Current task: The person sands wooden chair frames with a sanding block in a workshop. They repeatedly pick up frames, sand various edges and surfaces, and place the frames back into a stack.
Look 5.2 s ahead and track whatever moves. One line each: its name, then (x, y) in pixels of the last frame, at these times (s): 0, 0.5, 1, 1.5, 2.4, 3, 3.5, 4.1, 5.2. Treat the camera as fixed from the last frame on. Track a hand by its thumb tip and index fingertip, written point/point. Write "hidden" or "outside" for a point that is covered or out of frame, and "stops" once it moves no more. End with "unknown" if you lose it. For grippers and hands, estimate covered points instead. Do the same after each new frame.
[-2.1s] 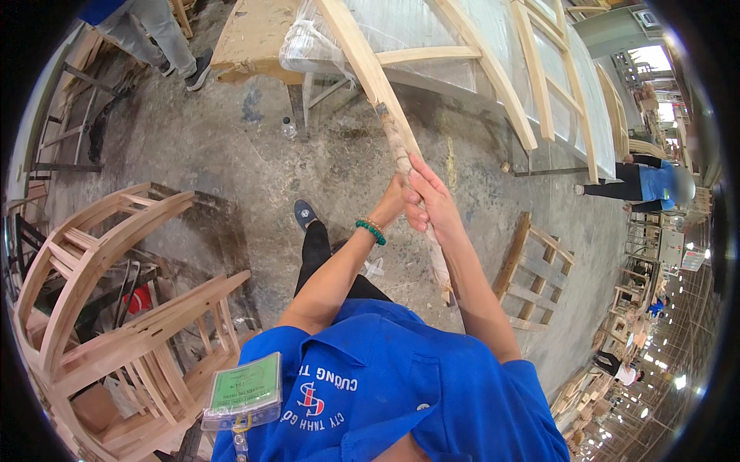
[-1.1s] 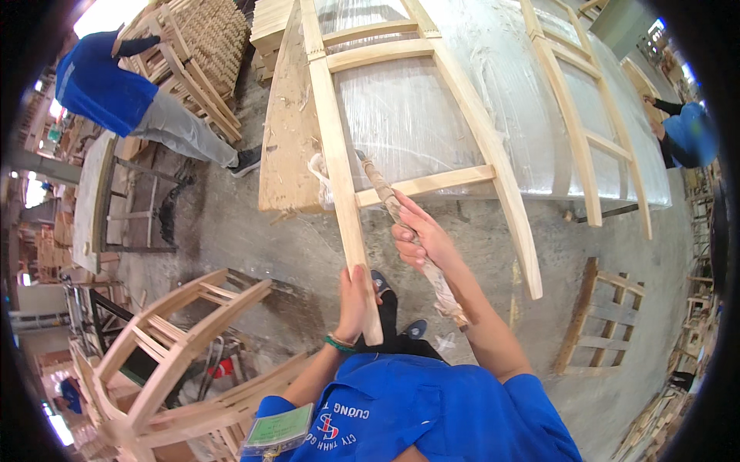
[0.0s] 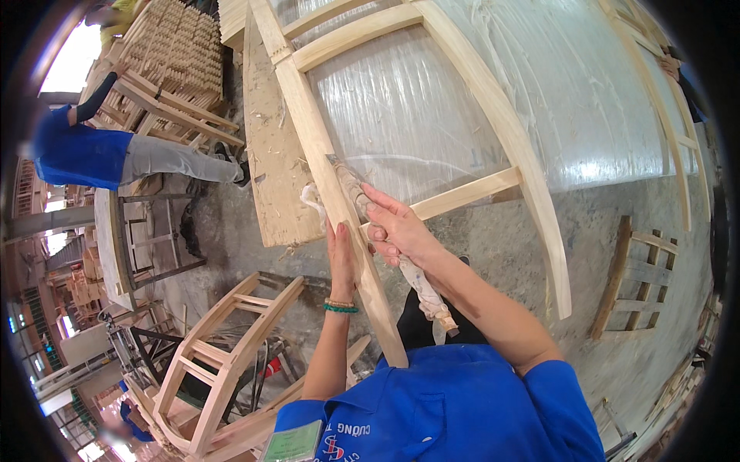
wooden chair back frame: (356, 35) (363, 30) (425, 50) (468, 61) (542, 118) (546, 161) (526, 167) (528, 175) (534, 166)
long scraper with wrapped handle: (391, 240) (410, 234) (610, 260) (606, 326) (561, 410) (583, 318) (578, 137) (571, 103) (529, 77)
left hand: (342, 224)/(342, 209) (343, 217)/(339, 202) (557, 240)/(544, 209) (328, 179)/(304, 124) (423, 245)/(416, 233) (478, 243)/(484, 238) (350, 12)/(325, 25) (354, 13)/(332, 13) (351, 18)/(327, 13)
right hand: (368, 209)/(364, 189) (386, 202)/(378, 180) (624, 262)/(614, 210) (616, 322)/(625, 294) (571, 411)/(591, 378) (584, 326)/(598, 279) (570, 131)/(572, 109) (562, 93)/(561, 79) (520, 67)/(515, 52)

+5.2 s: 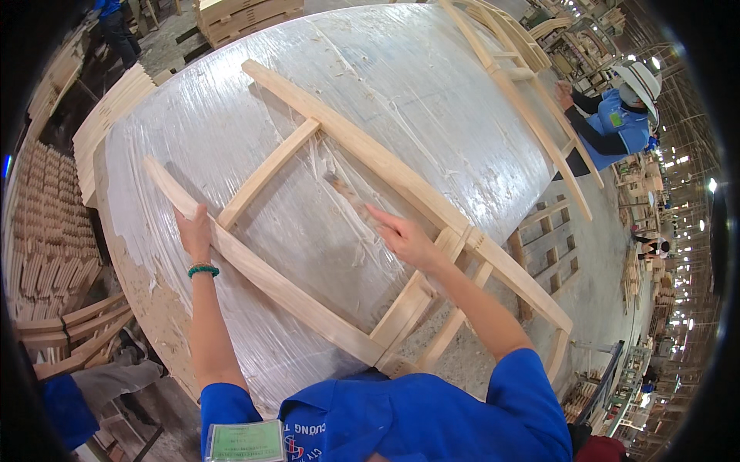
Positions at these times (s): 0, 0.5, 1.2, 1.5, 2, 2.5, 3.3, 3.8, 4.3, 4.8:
wooden chair back frame: (414, 291) (416, 306) (415, 293) (415, 303) (411, 303) (421, 275) (427, 234) (444, 233) (441, 243) (440, 246)
long scraper with wrapped handle: (391, 233) (440, 238) (399, 219) (433, 228) (422, 228) (446, 281) (429, 316) (376, 380) stops
left hand: (201, 203)/(176, 197) (208, 201)/(187, 197) (203, 197)/(177, 190) (212, 198)/(190, 193) (207, 203)/(186, 200) (204, 226)/(170, 215) (350, 412)/(333, 408) (356, 391)/(333, 389) stops
right hand: (381, 227)/(371, 206) (432, 232)/(426, 212) (391, 214)/(383, 196) (422, 222)/(416, 203) (411, 221)/(406, 200) (438, 281)/(436, 262) (420, 303)/(410, 288) (371, 380)/(354, 359) (358, 379)/(344, 357) (360, 379)/(346, 357)

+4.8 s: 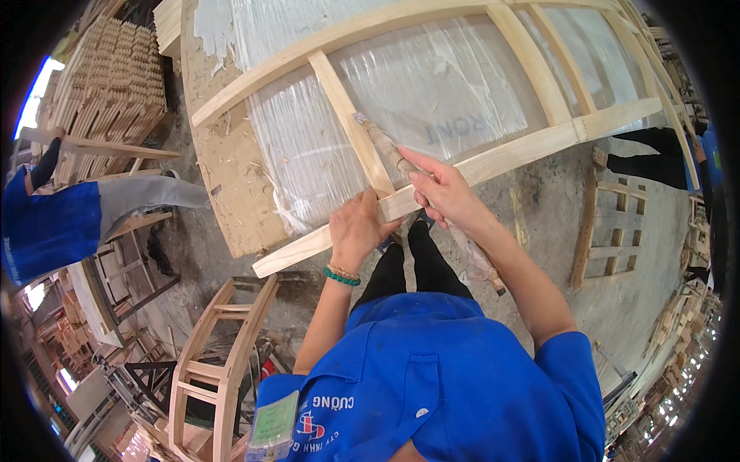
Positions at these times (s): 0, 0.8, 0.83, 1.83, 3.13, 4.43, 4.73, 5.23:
wooden chair back frame: (532, 64) (522, 61) (526, 61) (533, 63) (531, 61) (531, 63) (516, 13) outside
long scraper with wrapped handle: (428, 194) (411, 175) (409, 174) (415, 173) (419, 170) (496, 181) (528, 122) (636, 126)
left hand: (400, 216)/(377, 205) (402, 225)/(376, 211) (402, 223)/(377, 210) (401, 216)/(374, 207) (401, 216)/(376, 207) (323, 279)/(305, 266) (412, 254)/(385, 243) (608, 152)/(595, 143)
right hand: (413, 177)/(402, 151) (392, 156)/(383, 133) (389, 149)/(382, 126) (395, 143)/(388, 121) (397, 148)/(387, 125) (497, 181)/(496, 175) (535, 122)/(531, 120) (643, 140)/(639, 127)

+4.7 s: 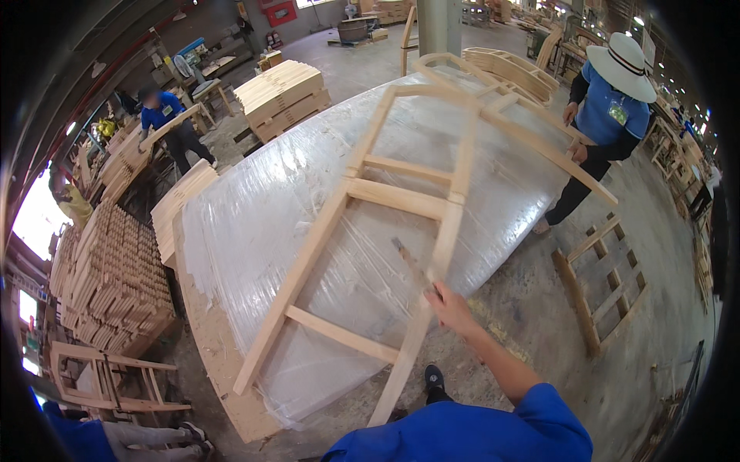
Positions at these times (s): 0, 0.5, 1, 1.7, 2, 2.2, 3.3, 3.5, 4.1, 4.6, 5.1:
wooden chair back frame: (395, 199) (372, 123) (363, 124) stops
long scraper with wrapped handle: (432, 291) (515, 224) (395, 343) (320, 419) (285, 454) stops
left hand: (377, 424)/(358, 421) (500, 272)/(492, 269) (402, 403)/(402, 401) outside unknown
right hand: (428, 294)/(428, 292) (509, 245)/(503, 236) (417, 308)/(409, 304) (324, 363)/(308, 351) (267, 382)/(254, 368) (235, 386)/(224, 373) outside outside outside outside outside

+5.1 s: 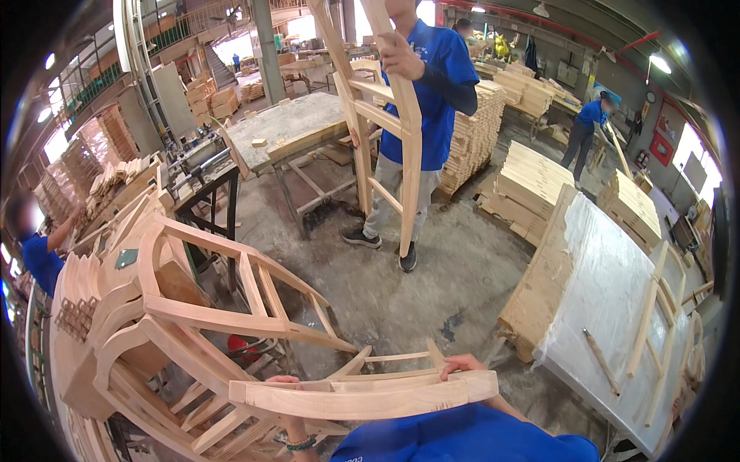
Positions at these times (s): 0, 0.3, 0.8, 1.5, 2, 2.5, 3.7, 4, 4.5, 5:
wooden chair back frame: (376, 387) (380, 387) (379, 385) (380, 383) (381, 381) (383, 383) (391, 384) stops
left hand: (302, 385)/(285, 380) (308, 385)/(290, 380) (309, 382)/(291, 376) (307, 377)/(288, 370) (307, 375)/(289, 369) (312, 376)/(292, 368) (319, 374)/(301, 366) (317, 372)/(299, 364) (318, 369)/(301, 359) (323, 367)/(304, 358)
right hand: (447, 383)/(446, 361) (453, 385)/(452, 363) (453, 385)/(454, 363) (451, 383)/(453, 363) (451, 383)/(453, 363) (457, 383)/(458, 365) (463, 387)/(466, 367) stops

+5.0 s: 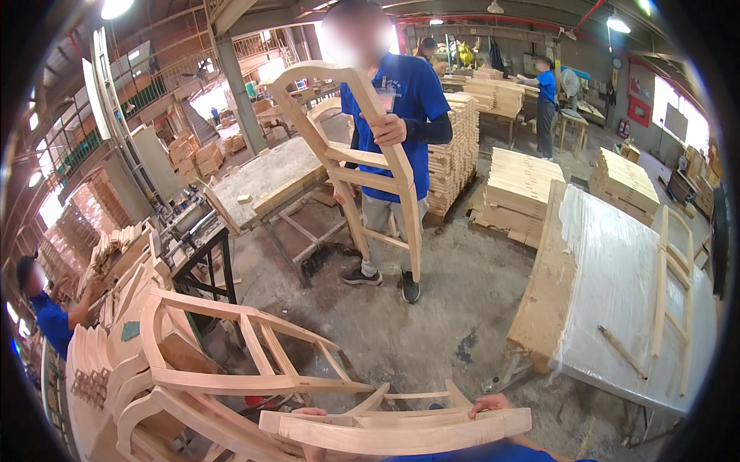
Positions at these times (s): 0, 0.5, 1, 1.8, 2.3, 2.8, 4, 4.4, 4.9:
wooden chair back frame: (405, 420) (410, 422) (410, 422) (420, 422) (414, 422) (417, 425) (415, 420) (407, 424) (426, 399)
left hand: (336, 417)/(317, 411) (338, 421)/(317, 414) (338, 422)/(317, 415) (348, 419)/(328, 412) (347, 419)/(328, 410) (347, 419)/(328, 412) (345, 413)/(329, 407) (347, 413)/(331, 407) (353, 409)/(339, 399)
right hand: (483, 415)/(483, 398) (483, 420)/(484, 403) (483, 421)/(485, 405) (494, 422)/(494, 404) (496, 419)/(495, 403) (494, 422)/(495, 405) (493, 419)/(495, 399) (499, 420)/(499, 398) (517, 377)/(516, 363)

